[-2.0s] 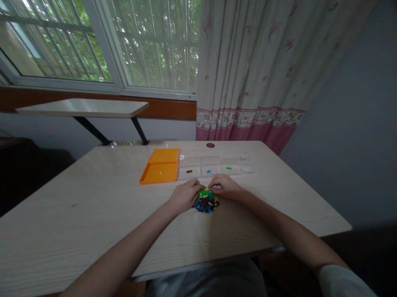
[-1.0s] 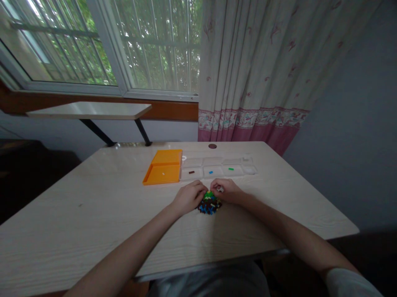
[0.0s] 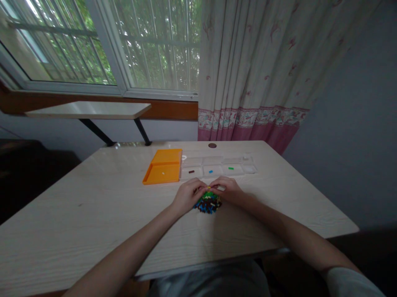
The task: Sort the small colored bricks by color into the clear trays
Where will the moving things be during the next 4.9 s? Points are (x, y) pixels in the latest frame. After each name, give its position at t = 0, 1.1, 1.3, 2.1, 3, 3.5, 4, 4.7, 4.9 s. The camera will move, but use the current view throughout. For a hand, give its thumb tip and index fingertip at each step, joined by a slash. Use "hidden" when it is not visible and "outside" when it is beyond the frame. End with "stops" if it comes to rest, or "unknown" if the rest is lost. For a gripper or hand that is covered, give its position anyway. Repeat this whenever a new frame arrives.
small yellow brick: (208, 187) (228, 174) (228, 174) (252, 166) (249, 170) stops
long green brick: hidden hidden hidden hidden (209, 194) (209, 194) (229, 170) (229, 169) (233, 168)
left hand: (207, 189)/(208, 189) (199, 197)/(197, 200) (199, 198)/(197, 199) (198, 198)/(198, 198) (206, 197)/(207, 196) (206, 197)/(208, 192) (196, 210)/(194, 205) (197, 208)/(195, 204) (196, 206)/(195, 203)
right hand: (211, 191)/(210, 189) (230, 175)/(228, 176) (229, 176)/(228, 177) (254, 164)/(252, 165) (212, 199)/(210, 195) (214, 197)/(211, 193) (233, 173)/(230, 170) (234, 172)/(231, 168) (236, 169)/(234, 167)

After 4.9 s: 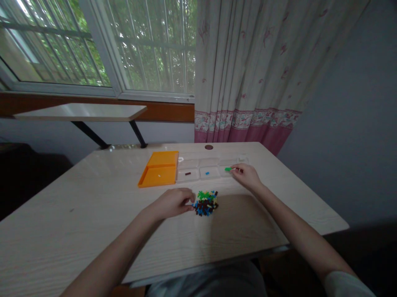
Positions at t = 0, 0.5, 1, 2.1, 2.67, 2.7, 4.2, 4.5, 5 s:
small blue brick: hidden hidden hidden (206, 194) (216, 168) (216, 168) (213, 174) stops
small dark brown brick: hidden hidden hidden hidden hidden hidden (217, 193) (215, 193) (209, 185)
left hand: (192, 208)/(191, 205) (191, 204)/(193, 204) (195, 198)/(197, 200) (200, 195)/(199, 195) (196, 194)/(203, 190) (196, 193)/(203, 190) (196, 195)/(201, 194) (196, 196)/(201, 194) (198, 195)/(202, 191)
right hand: (232, 171)/(231, 168) (231, 171)/(229, 170) (210, 201)/(207, 201) (211, 195)/(209, 195) (218, 169)/(216, 168) (218, 169)/(216, 169) (224, 191)/(217, 191) (219, 195)/(215, 195) (209, 190)/(209, 192)

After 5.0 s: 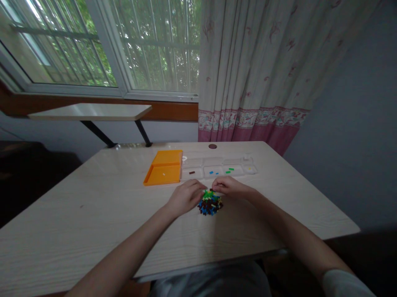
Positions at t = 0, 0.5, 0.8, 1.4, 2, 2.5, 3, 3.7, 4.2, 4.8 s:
small dark brown brick: (213, 184) (207, 189) (194, 176) (191, 174) (188, 177) stops
small blue brick: hidden hidden hidden (215, 191) (214, 189) (206, 188) (205, 186) (220, 170) stops
left hand: (202, 194)/(207, 190) (205, 193)/(208, 190) (193, 181)/(194, 178) (189, 179)/(190, 175) (186, 175)/(184, 172) (204, 192)/(206, 189) (203, 190)/(204, 188) (199, 194)/(204, 192) stops
right hand: (213, 189)/(213, 192) (209, 189)/(210, 193) (215, 191)/(216, 190) (219, 193)/(217, 192) (215, 189)/(216, 190) (207, 189)/(207, 192) (207, 189)/(206, 188) (222, 173)/(220, 171) (222, 172)/(220, 170) (224, 169)/(222, 168)

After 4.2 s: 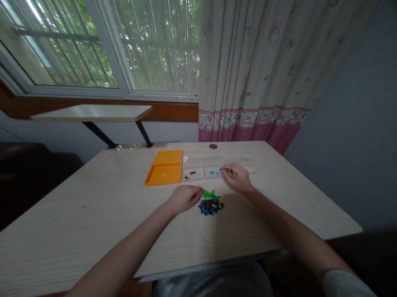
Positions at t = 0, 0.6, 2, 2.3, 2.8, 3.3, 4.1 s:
small green brick: hidden hidden (207, 187) (224, 168) (223, 168) (234, 167) (234, 170)
left hand: (200, 195)/(205, 193) (200, 194)/(203, 194) (203, 193)/(204, 190) (206, 210)/(203, 206) (205, 207)/(204, 208) (203, 205)/(203, 207) (202, 191)/(202, 195)
right hand: (223, 172)/(221, 170) (225, 168)/(223, 168) (212, 187)/(211, 187) (227, 170)/(224, 170) (225, 171)/(222, 170) (238, 167)/(236, 167) (207, 197)/(206, 192)

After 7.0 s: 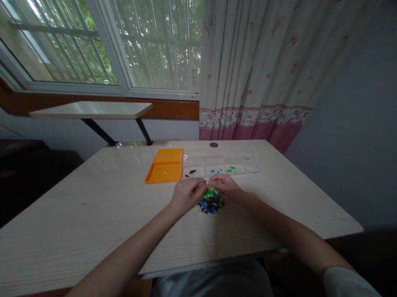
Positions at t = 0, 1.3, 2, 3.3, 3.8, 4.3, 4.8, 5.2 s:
small white brick: (207, 181) (196, 181) (160, 170) (163, 172) stops
small white brick: hidden hidden hidden (208, 187) (197, 178) (195, 176) (194, 175) (162, 170)
left hand: (205, 186)/(205, 183) (195, 184)/(196, 180) (161, 170)/(157, 171) (205, 189)/(206, 187) (197, 182)/(197, 178) (193, 179)/(194, 175) (193, 179)/(193, 175) (162, 169)/(159, 171)
right hand: (208, 182)/(210, 185) (220, 195)/(218, 194) (219, 193)/(218, 193) (208, 187)/(209, 190) (214, 187)/(213, 187) (214, 190)/(211, 191) (214, 188)/(213, 190) (215, 185)/(215, 187)

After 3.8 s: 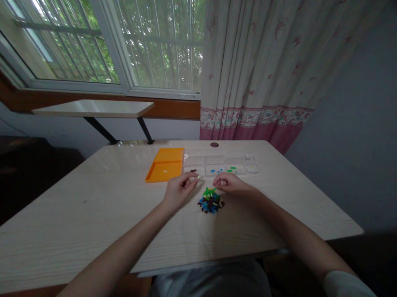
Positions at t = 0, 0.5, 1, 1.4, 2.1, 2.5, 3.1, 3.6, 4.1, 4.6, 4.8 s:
small white brick: (198, 177) (196, 175) (195, 175) (163, 169) (164, 173) stops
bright green brick: hidden hidden hidden (214, 187) (209, 185) (207, 186) (205, 185) (220, 170) stops
left hand: (198, 181)/(198, 178) (194, 179)/(194, 174) (194, 178)/(194, 174) (163, 168)/(160, 170) (202, 189)/(202, 184) (203, 189)/(204, 186) (203, 188)/(204, 185) (200, 192)/(200, 190) (199, 193)/(200, 193) (200, 199)/(204, 198) (202, 200)/(204, 199)
right hand: (215, 187)/(214, 187) (215, 190)/(212, 191) (215, 188)/(214, 189) (216, 185)/(216, 187) (210, 183)/(211, 187) (209, 185)/(209, 189) (206, 188)/(207, 185) (221, 173)/(220, 169) stops

